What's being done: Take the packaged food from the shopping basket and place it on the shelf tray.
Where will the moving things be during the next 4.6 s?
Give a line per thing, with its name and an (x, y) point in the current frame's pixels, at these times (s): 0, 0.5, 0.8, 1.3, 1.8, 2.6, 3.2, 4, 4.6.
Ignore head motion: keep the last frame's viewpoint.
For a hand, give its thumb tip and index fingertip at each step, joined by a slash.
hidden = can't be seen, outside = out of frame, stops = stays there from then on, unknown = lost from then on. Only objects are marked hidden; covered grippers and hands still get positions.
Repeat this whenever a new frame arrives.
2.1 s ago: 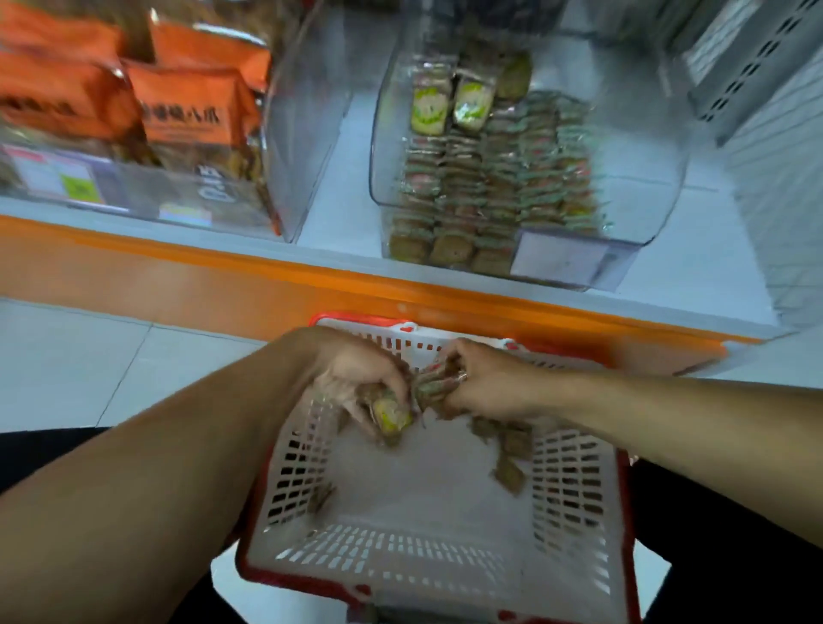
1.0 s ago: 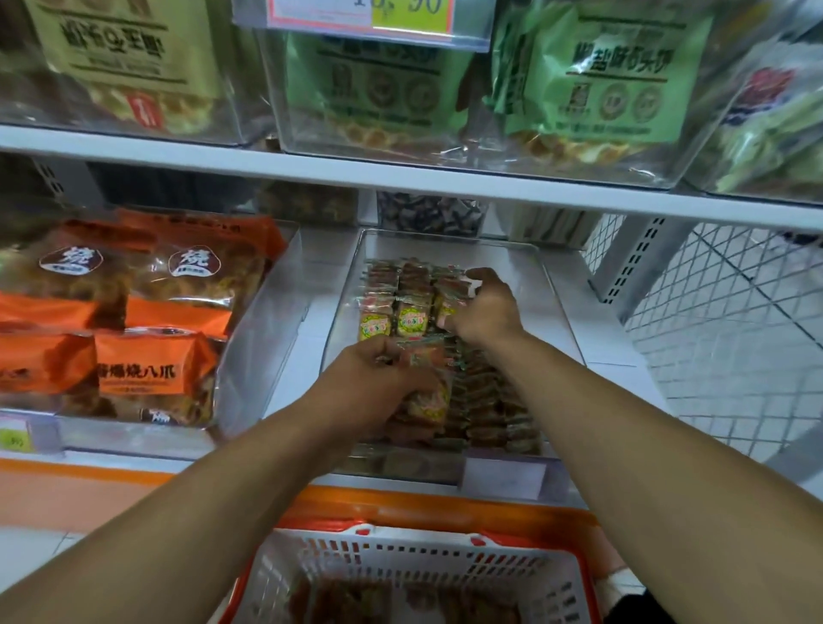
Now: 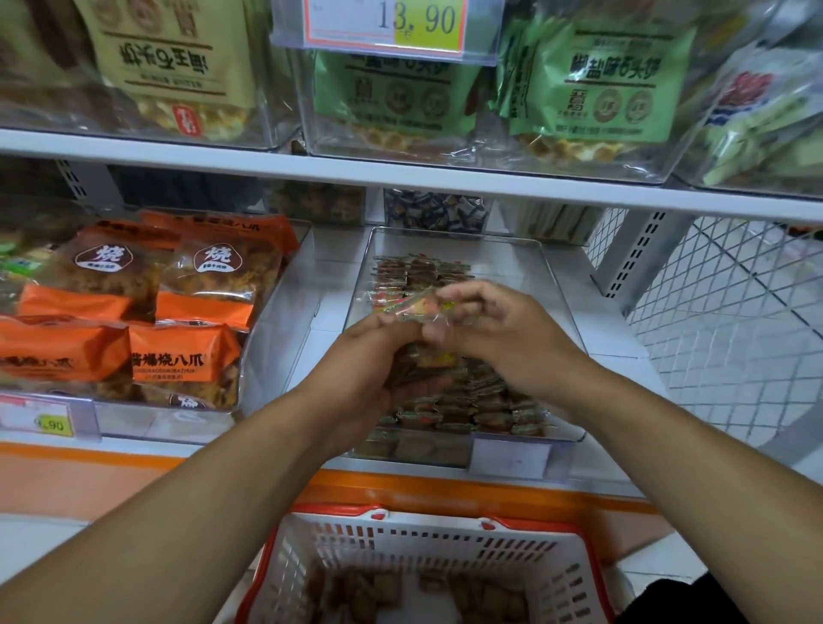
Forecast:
bunch of small wrapped snacks: (422, 332) (452, 358) (456, 340) (456, 337) (453, 328) (497, 296) (485, 294) (483, 298) (485, 303)
left hand: (442, 330)/(440, 328) (424, 330)/(446, 342) (425, 328)/(429, 298) (419, 328)/(438, 310) (424, 328)/(436, 301) (459, 353)/(449, 326) (446, 349)/(407, 321) (458, 364)/(420, 323) (385, 610)/(395, 604)
right hand: (425, 325)/(431, 298) (485, 362)/(486, 333) (471, 363)/(460, 329) (450, 351)/(452, 311) (457, 344)/(462, 300) (490, 307)/(515, 268) (505, 300)/(503, 251) (509, 274)/(504, 229) outside

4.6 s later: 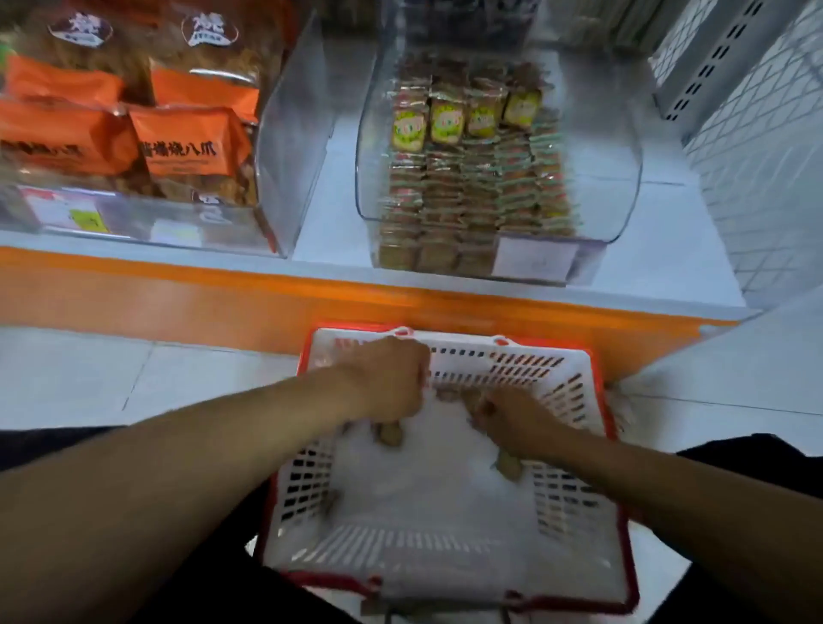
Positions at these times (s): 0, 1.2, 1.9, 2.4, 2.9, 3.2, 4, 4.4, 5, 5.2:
bunch of small wrapped snacks: hidden (506, 418) (494, 420) (452, 445) (478, 363) (536, 155) (547, 102) (521, 124) (521, 125) hidden
bunch of small wrapped snacks: hidden (387, 412) (390, 419) (404, 428) (420, 334) (421, 219) (477, 181) (479, 171) (471, 146) (462, 128)
left hand: (409, 389)/(417, 385) (394, 445)/(400, 432) (410, 450)/(382, 406) (430, 455)/(427, 438) (462, 308)/(471, 320) (463, 178)/(486, 186) (512, 158)/(500, 144) (518, 144)/(500, 141) (493, 98)/(484, 126) (471, 77)/(471, 114)
right hand: (488, 420)/(472, 417) (512, 435)/(516, 418) (504, 434)/(509, 412) (451, 468)/(448, 437) (465, 395)/(452, 332) (547, 163)/(507, 132) (530, 146)/(543, 81) (505, 144)/(545, 69) (549, 122)/(553, 34) (460, 28)/(471, 59)

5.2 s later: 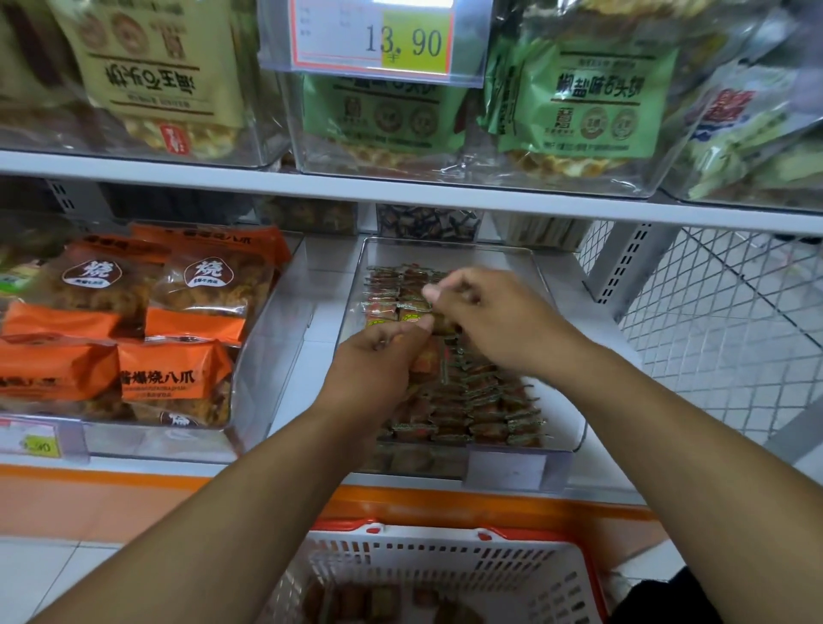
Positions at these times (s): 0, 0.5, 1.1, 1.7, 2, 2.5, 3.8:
bunch of small wrapped snacks: (426, 356) (435, 344) (430, 324) (433, 327) (436, 339) (444, 340) (432, 338)
left hand: (431, 318)/(433, 341) (430, 377)/(458, 326) (429, 340)/(431, 316) (403, 322)/(419, 296) (425, 346)/(421, 299) (422, 369)/(429, 341) (404, 379)/(407, 346)
right hand: (419, 289)/(430, 301) (444, 334)/(442, 311) (432, 347)/(424, 314) (450, 334)/(436, 302) (456, 359)/(438, 312) (466, 332)/(463, 306) (449, 328)/(444, 309)

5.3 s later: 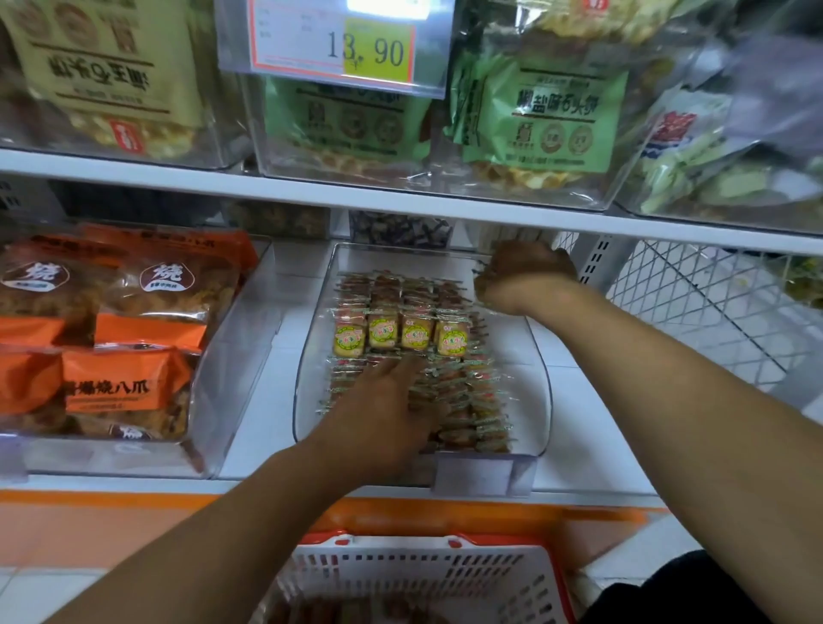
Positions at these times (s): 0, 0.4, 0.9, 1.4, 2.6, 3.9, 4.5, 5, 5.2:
bunch of small wrapped snacks: (489, 283) (478, 303) stops
bunch of small wrapped snacks: hidden hidden outside outside outside (458, 398) (449, 406) (455, 446) (464, 424)
bunch of small wrapped snacks: hidden hidden outside outside (343, 618) (454, 484) (448, 482) (419, 483) (420, 477)
left hand: (447, 400)/(432, 355) (445, 422)/(430, 377) (395, 398)/(393, 401) outside/(298, 599) outside (452, 445)/(449, 426) (433, 435)/(447, 431) (431, 409)/(442, 419) (429, 424)/(436, 416)
right hand: (484, 279)/(498, 269) (485, 285)/(488, 276) (495, 310)/(493, 314) outside/(417, 592) outside (466, 391)/(446, 365) (463, 410)/(441, 370) (467, 455)/(426, 406) (472, 437)/(448, 401)

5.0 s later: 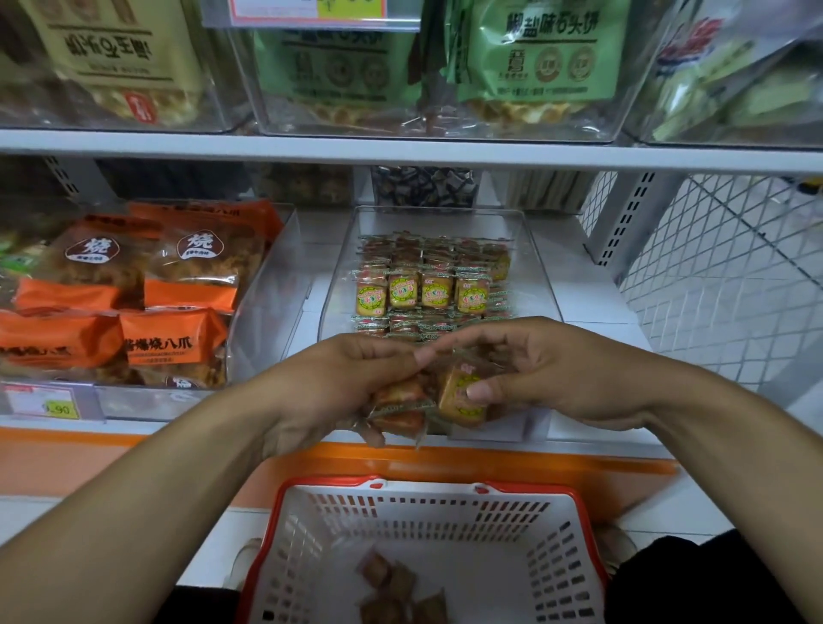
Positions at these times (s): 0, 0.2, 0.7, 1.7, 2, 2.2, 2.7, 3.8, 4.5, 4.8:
bunch of small wrapped snacks: (463, 391) (472, 370) (504, 267) (470, 243) stops
bunch of small wrapped snacks: (400, 404) (401, 401) (440, 362) (397, 302) (427, 287) (423, 287) (400, 287) (405, 295) (437, 320) (447, 327)
left hand: (434, 354)/(450, 366) (433, 368)/(445, 363) (460, 333)/(462, 337) (412, 293)/(405, 259) (422, 311)/(405, 256) (397, 303)/(396, 267) (399, 293)/(412, 277) (389, 298)/(387, 257) (406, 296)/(431, 314) (450, 356)/(452, 325)
right hand: (474, 399)/(435, 355) (481, 383)/(459, 351) (514, 265)/(522, 267) (406, 288)/(424, 288) (437, 318)/(428, 294) (456, 286)/(443, 274) (444, 308)/(404, 274) (438, 316)/(437, 302) (445, 332)/(421, 285) (453, 331)/(435, 296)

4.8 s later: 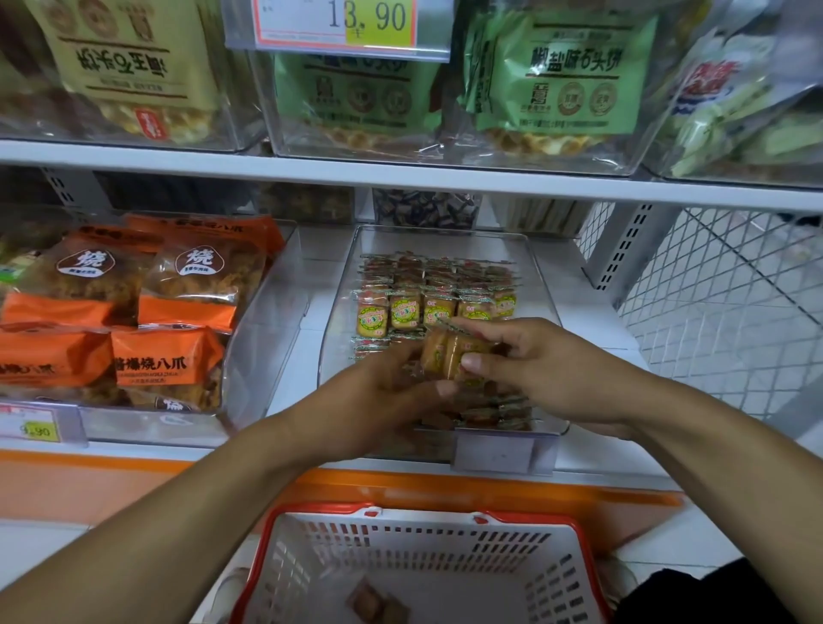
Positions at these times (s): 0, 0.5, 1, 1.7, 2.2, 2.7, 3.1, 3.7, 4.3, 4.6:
bunch of small wrapped snacks: (454, 352) (482, 339) (508, 312) (508, 314) hidden hidden hidden hidden (518, 312) (518, 312)
left hand: (458, 384)/(459, 351) (496, 414)/(440, 321) (484, 408)/(456, 360) (467, 402)/(441, 351) (465, 402)/(442, 354) (453, 391)/(425, 352) (447, 391)/(418, 347) (410, 444)/(380, 450) outside outside/(385, 620)
right hand: (461, 358)/(442, 321) (470, 346)/(472, 325) (513, 311)/(505, 275) (514, 300)/(506, 302) (444, 316)/(452, 292) (430, 314)/(432, 280) (442, 305)/(446, 287) (421, 375)/(418, 370) outside/(425, 615) outside

